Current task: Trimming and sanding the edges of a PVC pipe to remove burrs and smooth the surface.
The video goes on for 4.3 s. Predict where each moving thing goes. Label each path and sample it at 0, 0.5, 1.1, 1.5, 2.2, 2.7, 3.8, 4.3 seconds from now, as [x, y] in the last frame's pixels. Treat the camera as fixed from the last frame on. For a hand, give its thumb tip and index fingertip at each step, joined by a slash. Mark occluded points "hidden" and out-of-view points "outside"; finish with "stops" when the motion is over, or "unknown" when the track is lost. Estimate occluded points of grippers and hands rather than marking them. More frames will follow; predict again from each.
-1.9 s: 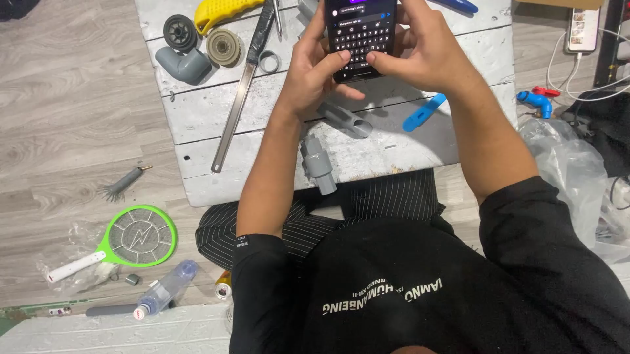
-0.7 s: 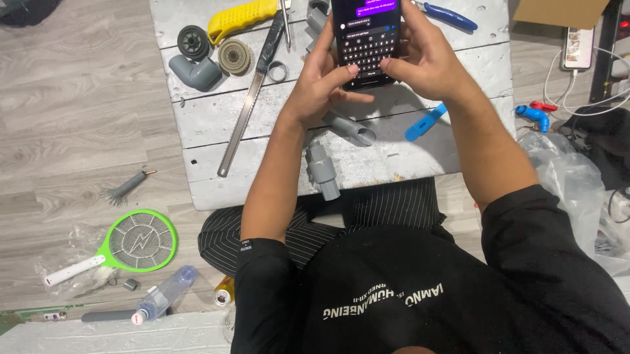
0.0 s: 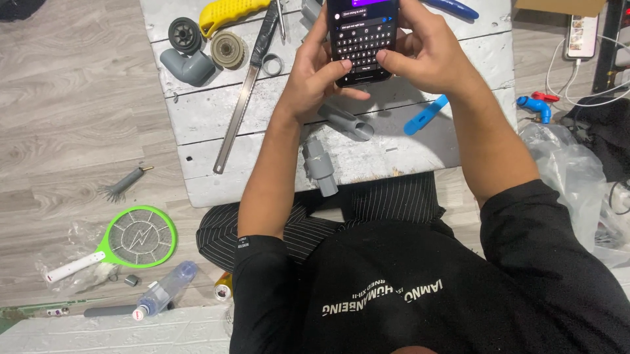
left hand: [347, 69]/outside [347, 70]/[338, 2] [348, 67]/[340, 1] [349, 66]/[339, 2] [358, 68]/outside [354, 64]/outside [357, 62]/outside [352, 62]/[338, 2]
right hand: [382, 58]/[373, 4] [382, 54]/outside [397, 21]/outside [391, 28]/[380, 4] [378, 65]/[377, 6] [381, 71]/[377, 1] [378, 55]/[376, 7] [372, 70]/[375, 4]

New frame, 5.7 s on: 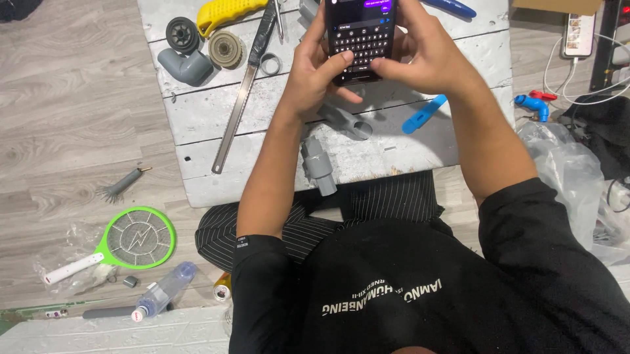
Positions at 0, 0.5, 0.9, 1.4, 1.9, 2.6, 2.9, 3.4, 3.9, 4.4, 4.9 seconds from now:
right hand: [379, 65]/outside [381, 65]/[371, 1] [384, 54]/outside [387, 64]/[372, 3] [377, 65]/outside [371, 57]/outside [372, 59]/[370, 3] [376, 43]/[375, 4] [373, 64]/[372, 6] [386, 33]/[378, 5] [385, 48]/[377, 3]

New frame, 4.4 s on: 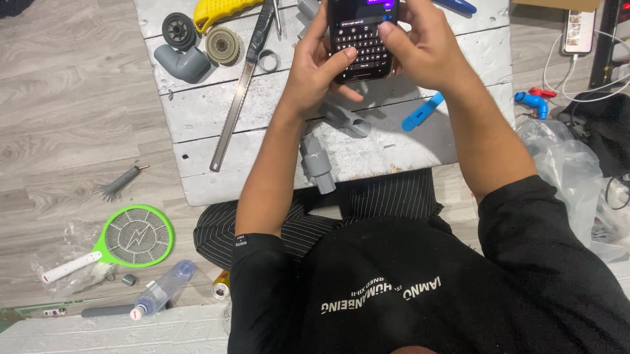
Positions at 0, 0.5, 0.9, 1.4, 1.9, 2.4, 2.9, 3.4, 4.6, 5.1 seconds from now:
black smartphone: [361, 22] [364, 22] [359, 21] [359, 21] [365, 22] [362, 22] [363, 20] [371, 7] hidden hidden
left hand: [352, 54]/outside [347, 62]/outside [356, 56]/outside [354, 48]/outside [346, 62]/outside [351, 58]/outside [345, 61]/outside [356, 68]/outside [344, 62]/outside [351, 52]/outside
right hand: [385, 31]/[378, 3] [384, 46]/[376, 0] [373, 62]/[369, 1] [369, 62]/[371, 1] [372, 51]/[374, 3] [376, 62]/[372, 4] [394, 16]/outside [365, 49]/outside [493, 111]/[518, 100] [498, 65]/[532, 27]

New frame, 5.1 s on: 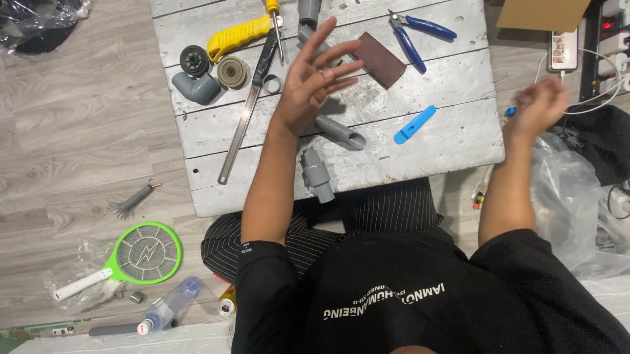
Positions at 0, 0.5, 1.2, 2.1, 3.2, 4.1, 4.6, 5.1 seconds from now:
blue-handled flush cutters: [413, 33] [411, 36] [396, 37] [375, 57] [381, 54] [385, 50] [392, 53] [420, 32]
gray PVC tee fitting: [315, 44] [315, 44] [325, 55] [323, 44] [335, 52] [339, 46] [340, 41] [290, 33]
left hand: [343, 77]/[339, 30] [345, 79]/[349, 43] [316, 71]/[315, 35] [322, 56]/[314, 32] [335, 66]/[328, 52] [335, 65]/[336, 51] [329, 67]/[340, 51] [257, 44]/[267, 33]
right hand: [479, 86]/[506, 53] [398, 52]/[418, 20] [385, 47]/[387, 17] [371, 75]/[366, 44] [371, 75]/[372, 46] [373, 73]/[380, 58] [379, 82]/[378, 64] [392, 63]/[388, 30]

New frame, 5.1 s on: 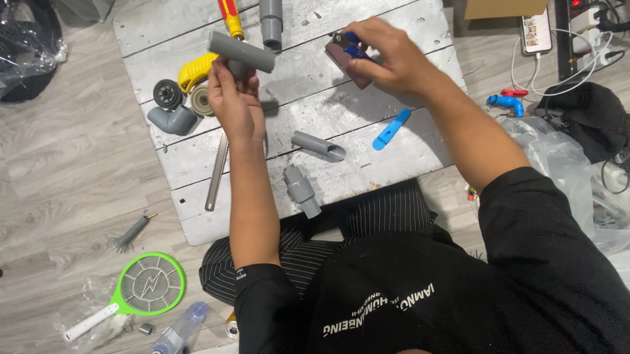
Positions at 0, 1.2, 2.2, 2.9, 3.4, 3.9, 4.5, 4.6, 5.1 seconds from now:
blue-handled flush cutters: [352, 45] [333, 60] [334, 58] [337, 64] [340, 68] [344, 71] [342, 66] [342, 62] [338, 74]
gray PVC tee fitting: [241, 54] [284, 59] [284, 57] [288, 60] [291, 65] [293, 70] [277, 63] [275, 62] [282, 61]
left hand: [216, 66]/[226, 53] [279, 71]/[286, 56] [275, 69]/[293, 61] [278, 72]/[295, 64] [295, 79]/[299, 85] [294, 83]/[304, 100] [270, 72]/[294, 73] [270, 71]/[292, 69] [284, 74]/[299, 69]
right hand: [352, 66]/[342, 34] [331, 86]/[324, 43] [331, 85]/[326, 41] [332, 97]/[327, 47] [332, 76]/[351, 68] [340, 82]/[356, 76] [330, 79]/[323, 49] [330, 81]/[325, 44] [336, 92]/[335, 68]

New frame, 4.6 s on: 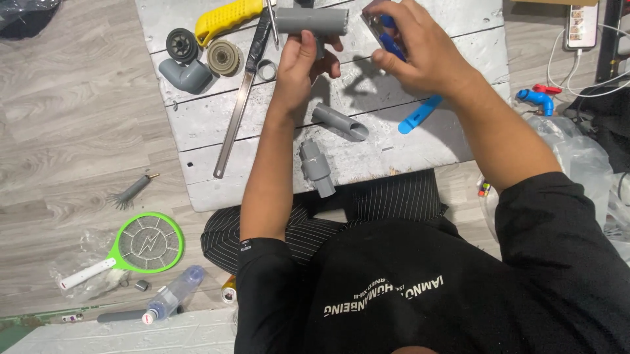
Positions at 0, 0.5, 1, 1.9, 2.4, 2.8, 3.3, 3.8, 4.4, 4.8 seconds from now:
blue-handled flush cutters: [387, 33] [378, 47] [376, 61] [377, 70] [382, 57] [369, 56] [370, 55] [370, 57] [371, 60] [373, 72]
gray PVC tee fitting: [312, 24] [320, 24] [320, 27] [320, 33] [317, 31] [329, 36] [330, 37] [330, 39] stops
left hand: [306, 33]/[329, 35] [320, 40]/[336, 36] [335, 46]/[337, 73] [308, 37]/[333, 51] [297, 30]/[335, 49] [311, 37]/[348, 54] [314, 40]/[349, 54] [323, 44]/[345, 64] [326, 46]/[343, 64] [321, 45]/[340, 67]
right hand: [371, 53]/[371, 10] [372, 68]/[375, 40] [368, 79]/[372, 70] [374, 83]/[381, 93] [368, 79]/[388, 50] [357, 73]/[384, 45] [361, 69]/[383, 40] [359, 71]/[383, 55] [361, 72]/[382, 66] [366, 88]/[378, 93]

